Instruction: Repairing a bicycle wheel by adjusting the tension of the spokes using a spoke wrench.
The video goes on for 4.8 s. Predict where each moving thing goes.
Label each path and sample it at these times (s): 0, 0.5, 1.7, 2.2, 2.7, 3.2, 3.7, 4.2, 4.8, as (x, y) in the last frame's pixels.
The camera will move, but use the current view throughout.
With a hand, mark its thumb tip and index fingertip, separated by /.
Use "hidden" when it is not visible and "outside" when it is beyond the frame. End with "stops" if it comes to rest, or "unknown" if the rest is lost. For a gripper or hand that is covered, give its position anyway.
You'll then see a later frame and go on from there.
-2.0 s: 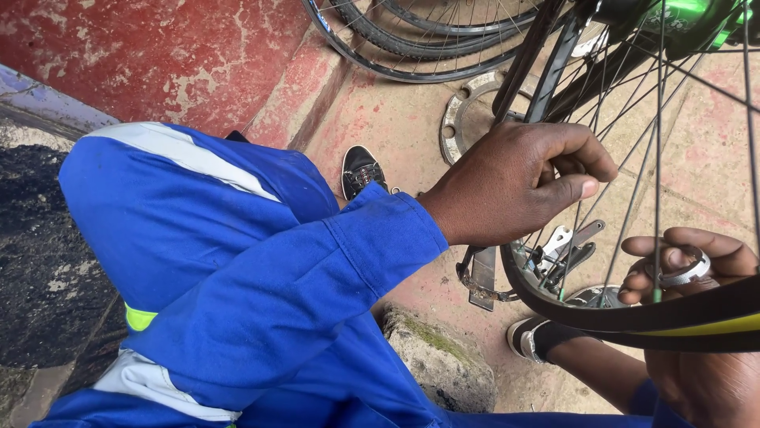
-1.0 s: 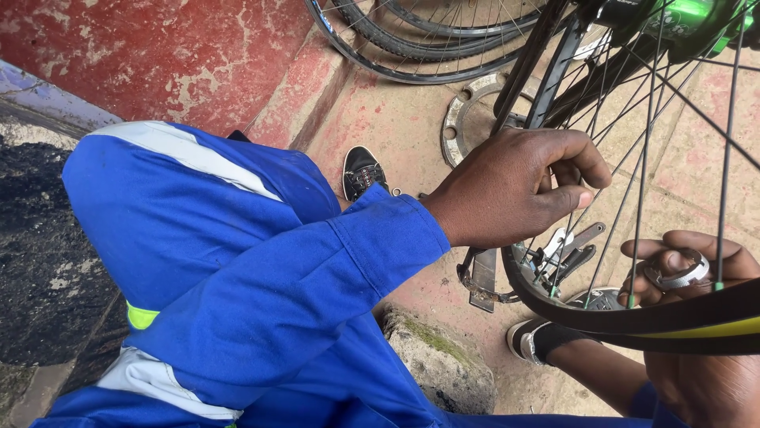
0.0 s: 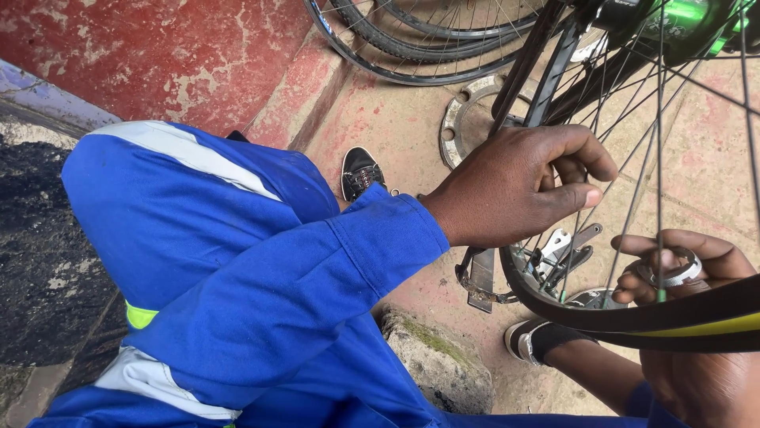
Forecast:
round silver spoke wrench: (673, 267) (621, 258) (552, 248) (645, 255) (686, 257) (678, 263) (672, 251) (553, 258) (546, 252)
bicycle wheel with green hub: (651, 143) (658, 142) (649, 145) (672, 144) (690, 152) (688, 154) (686, 153) (670, 144) (651, 142)
left hand: (594, 195)/(605, 182) (538, 226)/(542, 191) (542, 228)/(549, 204) (545, 225)/(558, 201) (550, 225)/(566, 201) (548, 225)/(563, 203) (546, 224)/(562, 201) (539, 219)/(556, 200) (541, 233)/(553, 199)
right hand: (671, 262)/(674, 240) (618, 257)/(633, 242) (550, 246)/(556, 229) (633, 257)/(645, 251) (684, 284)/(703, 265) (709, 287)/(668, 259) (655, 281)/(658, 244) (558, 262)/(546, 248) (543, 251)/(545, 232)

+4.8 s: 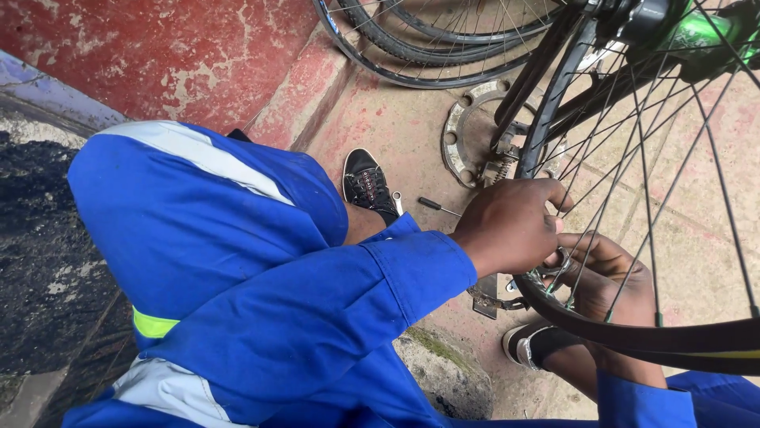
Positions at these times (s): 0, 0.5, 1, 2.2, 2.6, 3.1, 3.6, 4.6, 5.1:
round silver spoke wrench: (555, 262) (547, 264) (555, 242) (589, 237) (586, 241) (547, 251) (542, 245) (536, 246) (586, 227)
left hand: (553, 243)/(564, 210) (568, 238)/(566, 213) (549, 223)/(566, 214) (527, 203)/(544, 197) (533, 209)/(542, 203) (544, 226)/(547, 224) (552, 224)/(548, 220) (555, 197)/(552, 207) (584, 204)/(563, 209)
right hand: (552, 261)/(554, 242) (573, 265)/(551, 242) (538, 261)/(546, 245) (589, 230)/(599, 238) (585, 233)/(595, 241) (551, 259)/(549, 237) (552, 256)/(538, 229) (535, 245)/(546, 234) (594, 227)/(607, 225)

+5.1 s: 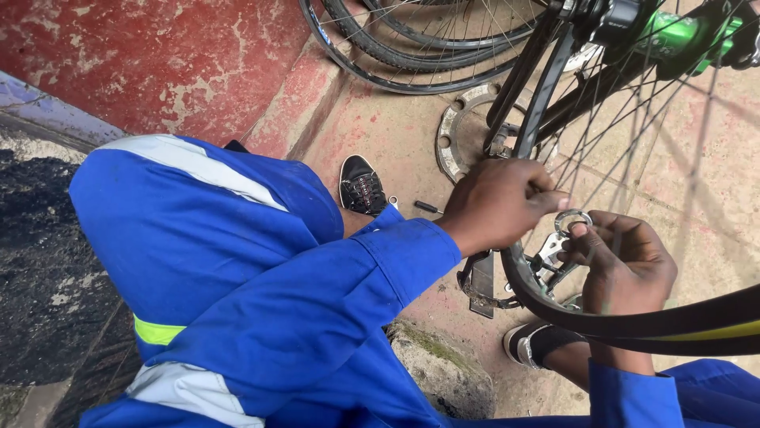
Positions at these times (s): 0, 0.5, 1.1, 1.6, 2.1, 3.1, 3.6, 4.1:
round silver spoke wrench: (574, 224) (617, 225) (722, 255) (712, 255) (709, 256) hidden hidden hidden
bicycle wheel with green hub: (653, 150) (661, 151) (695, 166) (674, 169) (684, 167) stops
left hand: (569, 201)/(550, 207) (551, 153)/(550, 159) (605, 205)/(579, 186) (527, 183)/(527, 181) (551, 169)/(552, 169) (562, 157)/(552, 167) stops
right hand: (581, 223)/(594, 220) (622, 225)/(638, 222) outside/(751, 258) (709, 268)/(735, 255) (721, 273)/(725, 278) (720, 255)/(714, 248) (724, 261)/(700, 251) (716, 263)/(697, 250)

